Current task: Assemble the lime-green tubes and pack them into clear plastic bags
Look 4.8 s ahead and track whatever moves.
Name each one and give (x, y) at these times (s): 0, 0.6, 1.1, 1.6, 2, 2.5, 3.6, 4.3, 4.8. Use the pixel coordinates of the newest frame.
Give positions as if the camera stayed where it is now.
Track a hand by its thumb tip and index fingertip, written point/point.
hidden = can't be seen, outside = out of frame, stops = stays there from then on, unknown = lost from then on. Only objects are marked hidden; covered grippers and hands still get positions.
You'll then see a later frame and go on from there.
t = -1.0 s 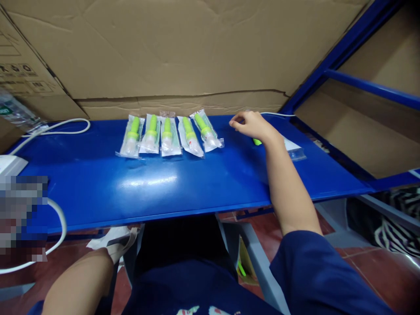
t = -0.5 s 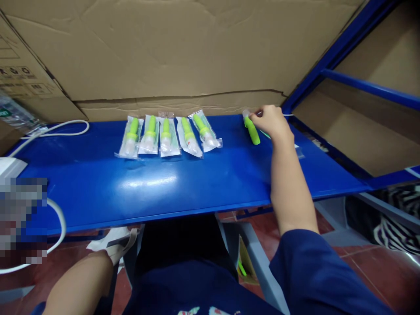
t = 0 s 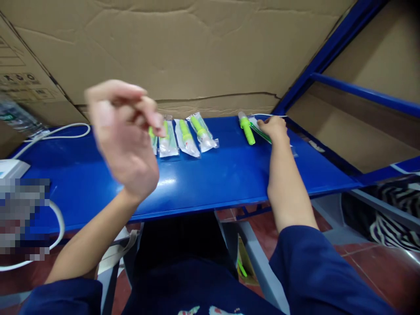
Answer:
lime-green tube with clear cap: (246, 129) (242, 124) (261, 122) (248, 124) hidden (199, 127) (206, 122) (203, 120) (188, 127)
clear bag with green-striped label: (264, 134) (264, 134) (264, 134) (247, 134) (211, 134) (200, 147) (157, 144) (153, 143) (145, 148)
left hand: (75, 115)/(128, 96) (187, 123)/(192, 135) (186, 132)/(188, 145) (187, 135)/(188, 147) (184, 135)/(185, 142) (186, 138)/(189, 140) (178, 142)/(171, 128) (177, 145)/(174, 129) (172, 146)/(174, 131)

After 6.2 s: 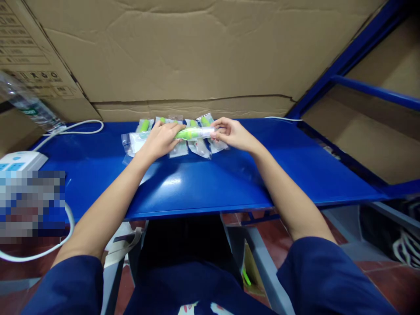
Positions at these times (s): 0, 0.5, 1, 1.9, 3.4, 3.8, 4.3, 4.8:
lime-green tube with clear cap: (188, 134) (178, 139) (167, 137) stops
left hand: (180, 138)/(184, 128) (183, 144)/(188, 132) (185, 141)/(189, 128) (190, 146)/(198, 126) (186, 144)/(198, 139) (188, 143)/(196, 135) (187, 144)/(198, 129) (186, 143)/(200, 132)
right hand: (206, 137)/(211, 129) (202, 139)/(201, 133) (204, 127)/(206, 121) (203, 134)/(206, 133) (197, 133)/(203, 138) (194, 134)/(203, 143) (193, 144)/(199, 152) (192, 148)/(200, 151)

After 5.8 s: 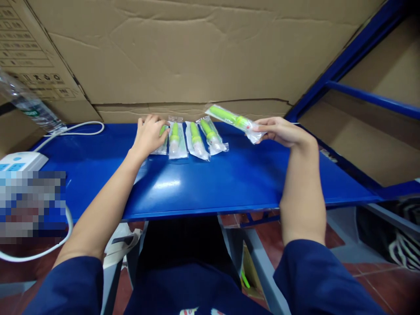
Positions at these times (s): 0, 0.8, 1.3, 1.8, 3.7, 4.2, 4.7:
lime-green tube with clear cap: (235, 120) (225, 137) stops
clear bag with green-striped label: (235, 122) (227, 140) stops
lime-green tube with clear cap: (144, 131) (144, 131) (144, 131) hidden (141, 118) (137, 142) (141, 145)
clear bag with green-striped label: (143, 131) (143, 131) (143, 131) hidden (249, 115) (260, 150) (256, 146)
left hand: (168, 130)/(170, 125) (148, 128)/(147, 125) (134, 131)/(130, 130) unknown
right hand: (246, 129)/(246, 131) (234, 122)/(239, 138) (244, 120)/(245, 133) (231, 119)/(233, 129) (273, 111)/(274, 116) (283, 120)/(278, 128) (245, 134)/(247, 128)

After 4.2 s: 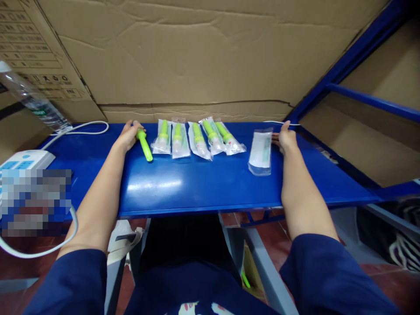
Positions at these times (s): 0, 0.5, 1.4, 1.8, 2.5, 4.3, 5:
clear bag with green-striped label: (261, 151) (258, 146) (254, 145) stops
lime-green tube with clear cap: (163, 136) (163, 136) (160, 136) (164, 137) (166, 135) (153, 142) (157, 153)
clear bag with green-striped label: (162, 138) (162, 138) (161, 139) (164, 139) (166, 136) (254, 126) (271, 122)
left hand: (145, 125)/(140, 120) (157, 127)/(151, 132) (163, 157)/(161, 152) (164, 160)/(161, 156) (173, 150)/(164, 151) (149, 115)/(152, 112) (163, 133)/(162, 123)
right hand: (285, 120)/(280, 129) (247, 134)/(249, 129) (181, 161)/(182, 165) (182, 158)/(183, 163) (183, 157)/(187, 163) (250, 130)/(249, 138) (274, 124)/(269, 126)

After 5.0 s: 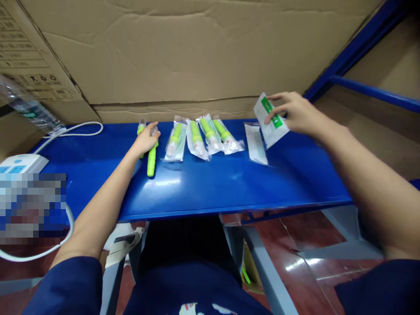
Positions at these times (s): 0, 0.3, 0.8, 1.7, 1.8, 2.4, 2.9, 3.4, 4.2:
lime-green tube with clear cap: (152, 155) (151, 156) (144, 160) stops
clear bag with green-striped label: (270, 120) hidden hidden (252, 144) (252, 144) (252, 144) (252, 144) (252, 144) hidden
lime-green tube with clear cap: (174, 140) (174, 140) (174, 140) (174, 136) (173, 136) (175, 136) (176, 116) (161, 121) (160, 139)
clear bag with green-striped label: (176, 141) (176, 141) (176, 141) (175, 137) (174, 138) (176, 139) (179, 114) (264, 107) (253, 138)
left hand: (159, 132)/(158, 123) (160, 136)/(160, 127) (176, 147)/(174, 147) (185, 154)/(174, 137) (184, 151)/(174, 133) (178, 148)/(171, 136) (167, 119)/(167, 118) (151, 98)/(154, 108) (177, 139)/(175, 128)

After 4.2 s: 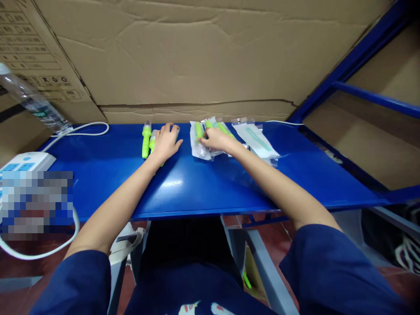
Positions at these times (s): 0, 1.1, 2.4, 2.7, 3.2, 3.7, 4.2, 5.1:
lime-green tube with clear cap: (164, 140) (160, 153) stops
lime-green tube with clear cap: (200, 137) (194, 132) (197, 139) (186, 134) (158, 114) (174, 148) (180, 149) (172, 145)
clear bag with green-striped label: (199, 142) (193, 134) hidden (194, 147) (217, 121) (268, 130) (261, 138) (261, 138)
bagged lime-green tube: (210, 125) (210, 125) (210, 125) (210, 125) (210, 125) (210, 125) (210, 125) (208, 142)
left hand: (180, 140)/(179, 130) (201, 143)/(196, 142) (183, 136)/(183, 140) (166, 119)/(164, 126) (124, 100)/(144, 107) (171, 115)/(173, 127) (186, 147)/(180, 127) (204, 156)/(202, 156)
right hand: (199, 140)/(202, 142) (194, 128)/(200, 137) unknown

